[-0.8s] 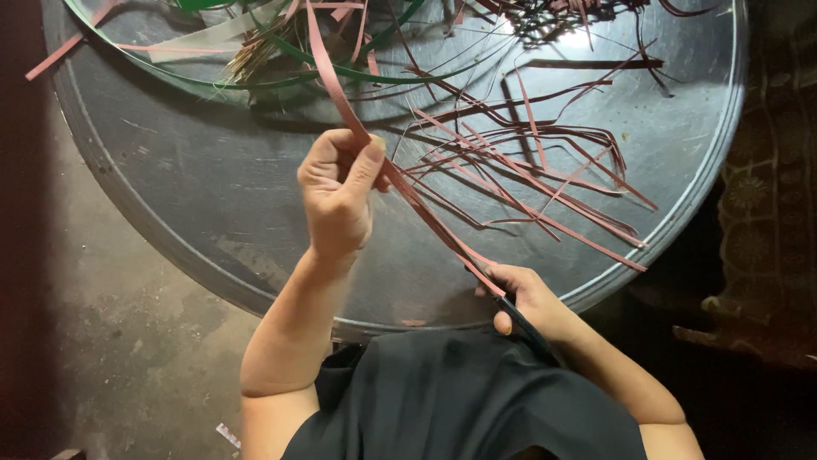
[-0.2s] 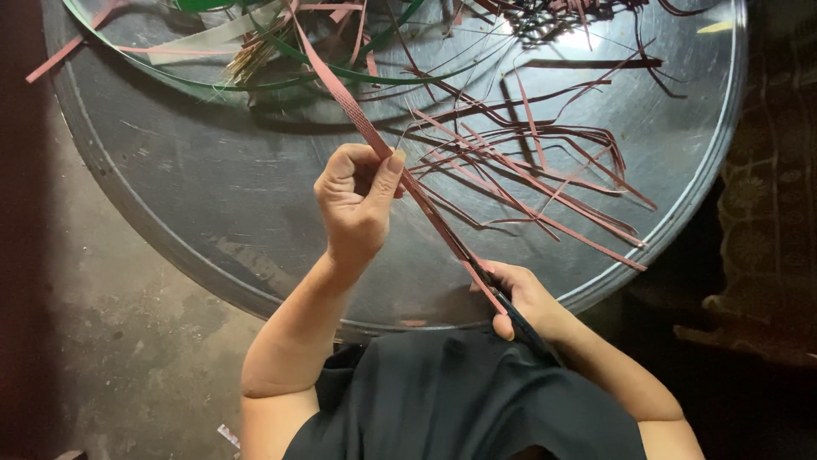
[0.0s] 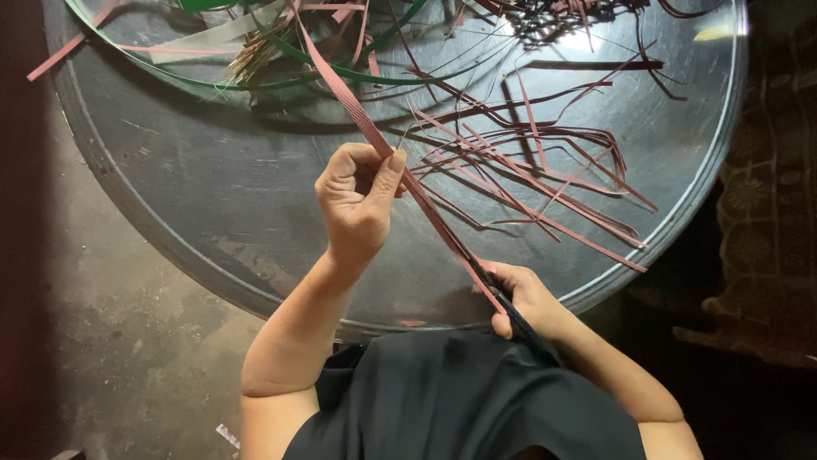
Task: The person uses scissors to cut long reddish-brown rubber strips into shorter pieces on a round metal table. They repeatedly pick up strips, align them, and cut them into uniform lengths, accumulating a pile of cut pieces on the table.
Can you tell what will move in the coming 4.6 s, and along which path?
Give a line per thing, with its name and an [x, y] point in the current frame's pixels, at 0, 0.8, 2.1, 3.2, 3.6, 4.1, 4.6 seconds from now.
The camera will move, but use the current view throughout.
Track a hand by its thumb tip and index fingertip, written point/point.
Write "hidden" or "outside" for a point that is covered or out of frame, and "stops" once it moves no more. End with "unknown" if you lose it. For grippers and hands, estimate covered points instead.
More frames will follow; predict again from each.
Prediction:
long wide reddish-brown strip: [387, 156] [399, 159] [400, 166] [404, 166] [398, 172] [395, 173] [416, 181]
right hand: [494, 333]/[470, 291] [515, 333]/[470, 283] [507, 327]/[473, 281] [500, 318]/[482, 284] [499, 327]/[488, 297] [500, 325]/[486, 299] [514, 323]/[472, 278]

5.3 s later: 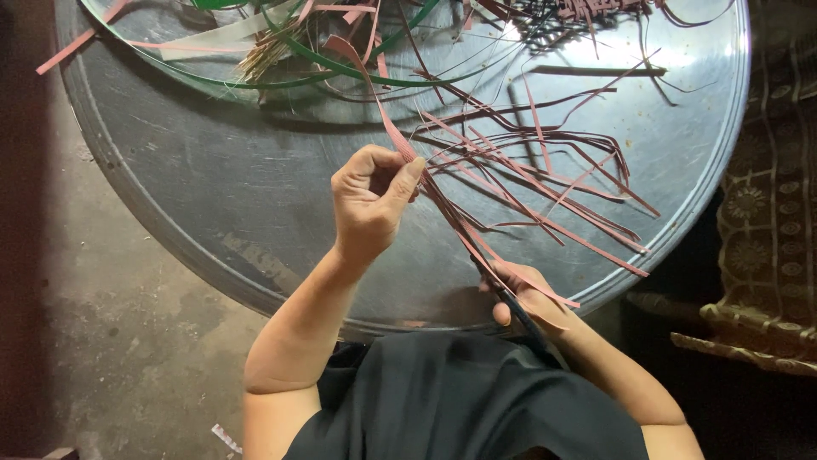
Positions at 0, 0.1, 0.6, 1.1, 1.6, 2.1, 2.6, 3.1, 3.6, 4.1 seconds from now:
long wide reddish-brown strip: [425, 183] [427, 185] [418, 201] [430, 212] [431, 212] [426, 212] [439, 227] stops
left hand: [419, 164]/[411, 173] [422, 165]/[414, 173] [394, 152]/[388, 156] [410, 158]/[400, 168] [410, 159]/[404, 167] [389, 151]/[386, 162] [402, 164]/[396, 183] [398, 166]/[393, 186] [367, 158]/[366, 153] [390, 160]/[389, 157]
right hand: [496, 311]/[484, 283] [496, 311]/[486, 285] [498, 329]/[490, 297] [503, 333]/[486, 291] [492, 325]/[490, 295] [496, 335]/[493, 297] [502, 329]/[485, 292] [500, 325]/[480, 292] [491, 331]/[481, 295] [503, 322]/[474, 288]

